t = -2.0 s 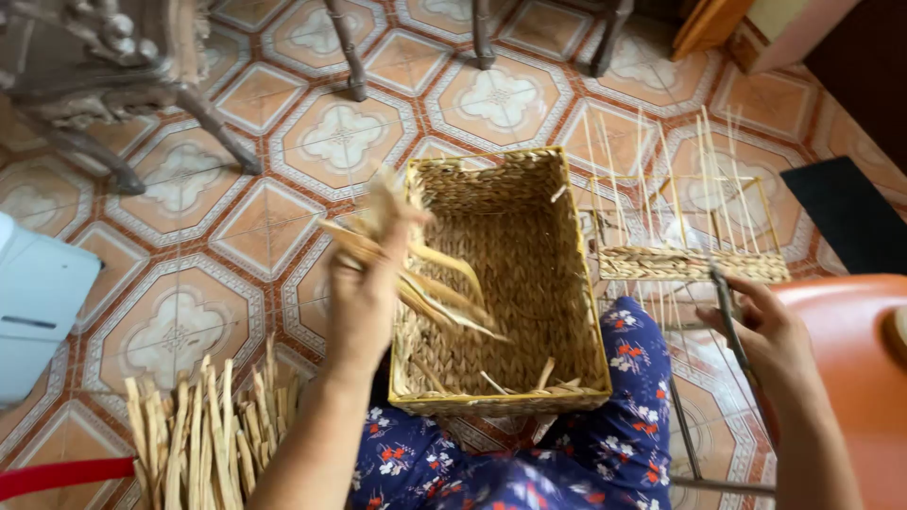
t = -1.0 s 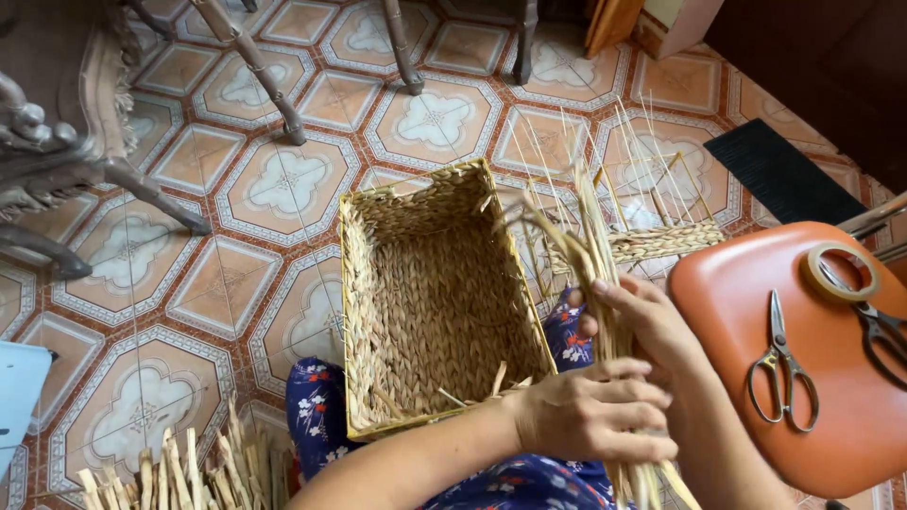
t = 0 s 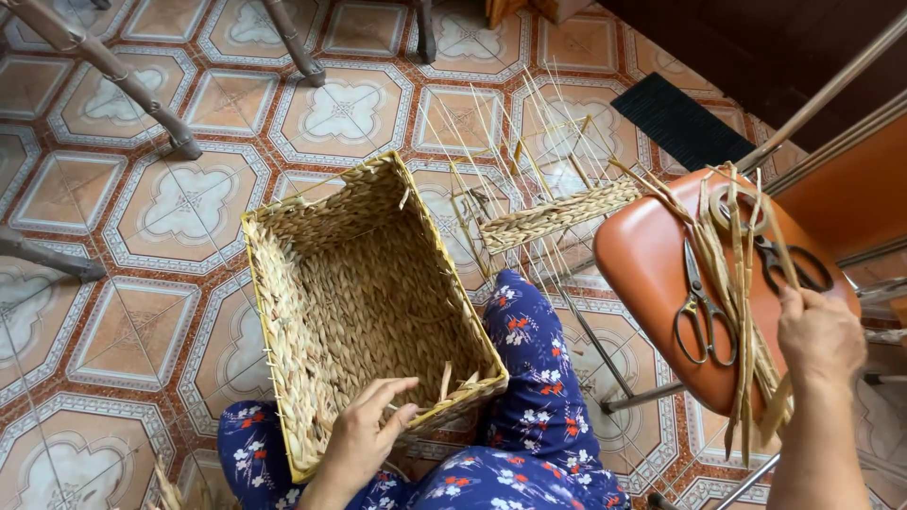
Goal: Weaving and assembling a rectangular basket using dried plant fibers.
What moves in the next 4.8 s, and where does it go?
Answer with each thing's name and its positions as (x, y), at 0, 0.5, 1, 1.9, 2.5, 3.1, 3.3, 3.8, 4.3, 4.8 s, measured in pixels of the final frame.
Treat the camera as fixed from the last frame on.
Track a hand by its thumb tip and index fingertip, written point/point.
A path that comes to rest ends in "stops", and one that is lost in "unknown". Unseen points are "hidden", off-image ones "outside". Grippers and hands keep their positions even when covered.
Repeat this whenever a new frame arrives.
rectangular woven basket: (371, 315) (330, 333) (330, 333) (330, 333) (340, 345) (357, 350) (365, 356) (348, 361) (335, 361) (330, 366)
single long dried fiber strip: (788, 276) (518, 388) (504, 386) (495, 448) (514, 480) (514, 480) (514, 480) (451, 491) (435, 485) (429, 492)
left hand: (416, 410)/(415, 384) (473, 396)/(475, 365) (477, 423)/(482, 411) (445, 430)/(450, 421) (321, 481)/(312, 473) (345, 485)/(335, 483) (333, 470)/(320, 466) (334, 468)/(326, 464) (328, 470)/(312, 461) (325, 476)/(317, 466)
right hand: (786, 288)/(794, 294) (500, 430)/(485, 434) (507, 454)/(494, 447) (466, 395)/(451, 374) (470, 421)/(466, 405) (497, 393)/(491, 381) (502, 392)/(494, 390) (395, 483)/(388, 494) (372, 469)/(367, 486) (376, 471)/(373, 489)

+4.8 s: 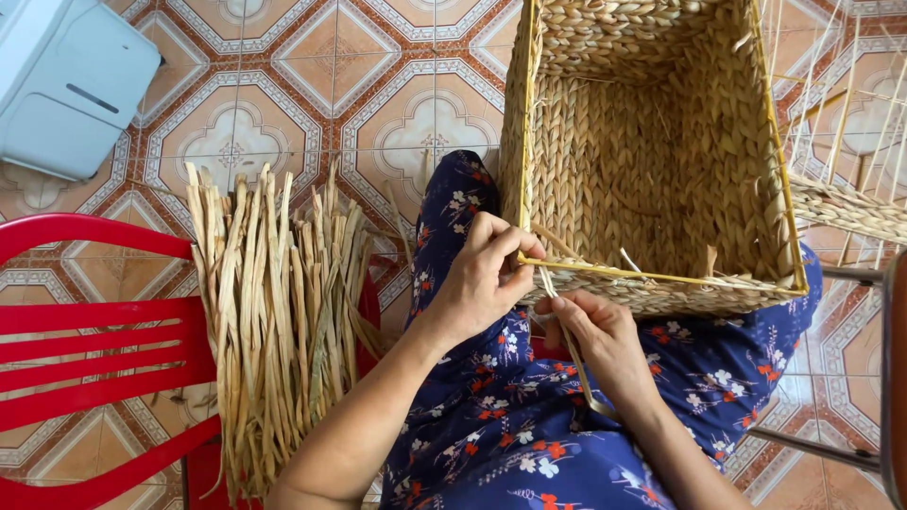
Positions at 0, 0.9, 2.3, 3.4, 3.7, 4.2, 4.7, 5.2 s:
single long dried fiber strip: (575, 354) (612, 387) (617, 368) (496, 357) (693, 170) (638, 61) (651, 115) (613, 147)
left hand: (530, 268)/(534, 252) (537, 252)/(535, 246) (499, 263)/(503, 264) (527, 261)/(530, 251) (528, 264)/(534, 248) (531, 252)/(524, 246) (532, 260)/(528, 248) (531, 263)/(525, 246)
right hand: (557, 300)/(538, 314) (594, 257)/(601, 235) (619, 271)/(619, 276) (478, 448)/(472, 424) (705, 100)/(652, 53) outside outside (610, 125)/(594, 142)

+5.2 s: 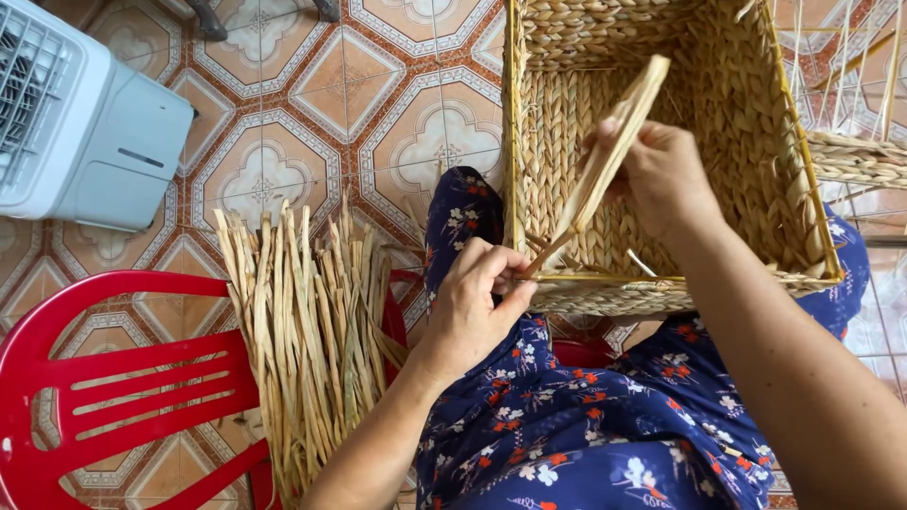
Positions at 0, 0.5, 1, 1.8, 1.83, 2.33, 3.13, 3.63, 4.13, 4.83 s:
single long dried fiber strip: (612, 149) (599, 155) (559, 204) (568, 395) (569, 394) (684, 262) (606, 144) (583, 172) (561, 207) (590, 391)
right hand: (603, 128)/(591, 147) (584, 126)/(574, 143) (588, 200)/(589, 189) (547, 344)/(533, 319) (546, 351)/(533, 329) (828, 239)/(787, 261) (610, 97)/(597, 122) (569, 125)/(560, 153) (541, 199)/(542, 213) (649, 468)/(644, 461)

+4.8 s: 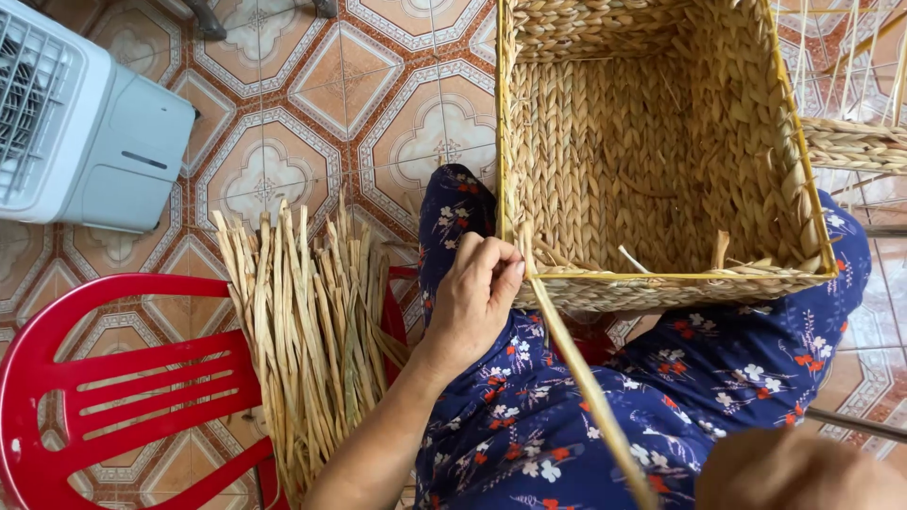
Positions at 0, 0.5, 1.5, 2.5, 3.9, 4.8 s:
single long dried fiber strip: (588, 385) (592, 396) (635, 105) (569, 188) (647, 379) (577, 156)
left hand: (519, 266)/(512, 262) (525, 269)/(514, 264) (536, 290)/(533, 262) (544, 295)/(533, 271) (534, 285)/(524, 272) (533, 275)/(523, 273)
right hand: (648, 463)/(643, 455) (593, 410)/(571, 383) outside/(684, 24) (557, 157)/(551, 184) (709, 448)/(687, 428) (619, 48)/(592, 33)

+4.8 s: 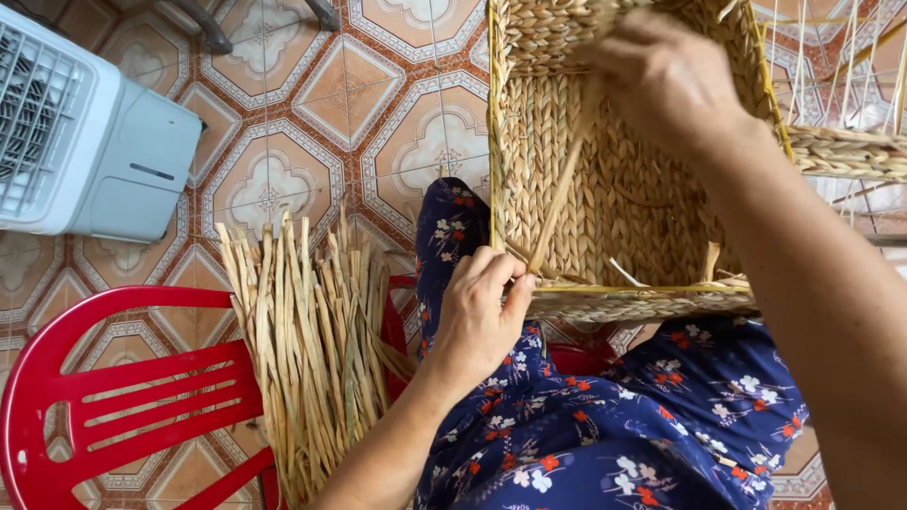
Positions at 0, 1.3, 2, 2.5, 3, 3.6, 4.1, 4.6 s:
metal scissors with brass handles: hidden hidden outside hidden hidden (655, 341) (667, 338) outside
single long dried fiber strip: (570, 163) (645, 162) (622, 356) (610, 326) (590, 324) (579, 327) (575, 327) (600, 313)
left hand: (528, 280)/(519, 278) (510, 274)/(523, 249) (545, 269)/(545, 262) (543, 267)/(542, 263) (548, 268)/(544, 268) (553, 271)/(546, 271) (535, 261)/(537, 252) (519, 271)/(529, 240)
right hand: (610, 56)/(582, 42) (671, 76)/(644, 117) (846, 427)/(831, 383) unknown

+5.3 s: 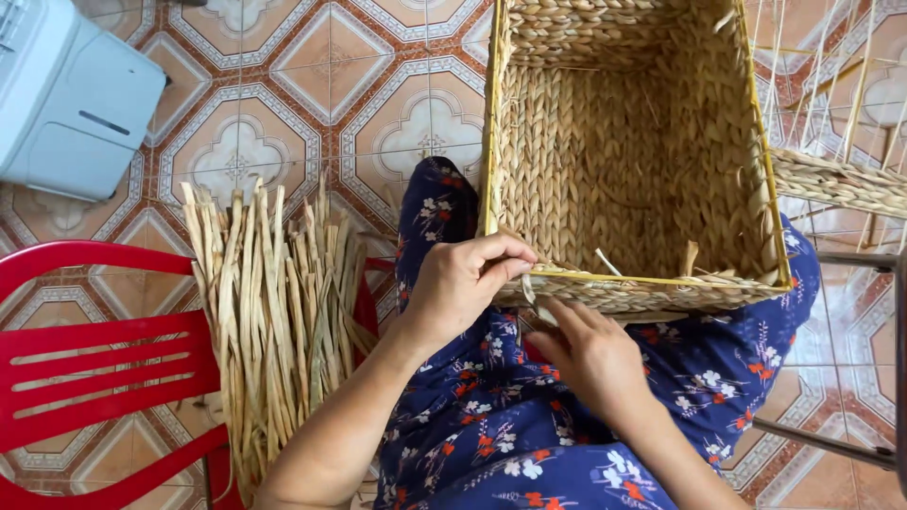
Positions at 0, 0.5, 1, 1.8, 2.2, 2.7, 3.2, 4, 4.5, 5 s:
single long dried fiber strip: (541, 309) (530, 287) (516, 308) (587, 154) (582, 167) (561, 175) (545, 186) (610, 382) (611, 363) (573, 109)
left hand: (527, 262)/(532, 249) (518, 265)/(526, 239) (517, 264)/(520, 248) (524, 256)/(514, 255) (533, 272)/(514, 260) (531, 274)/(510, 250) (524, 262)/(513, 256) (517, 265)/(508, 257) (510, 272)/(523, 264) (532, 274)/(521, 264)
right hand: (538, 338)/(549, 302) (520, 316)/(533, 299) (532, 359)/(524, 334) (617, 87)/(600, 110) (600, 126)/(588, 143) (565, 145)/(554, 161) (569, 247)/(573, 221) (562, 352)/(548, 327) (666, 420)/(647, 391) (608, 5)/(608, 23)

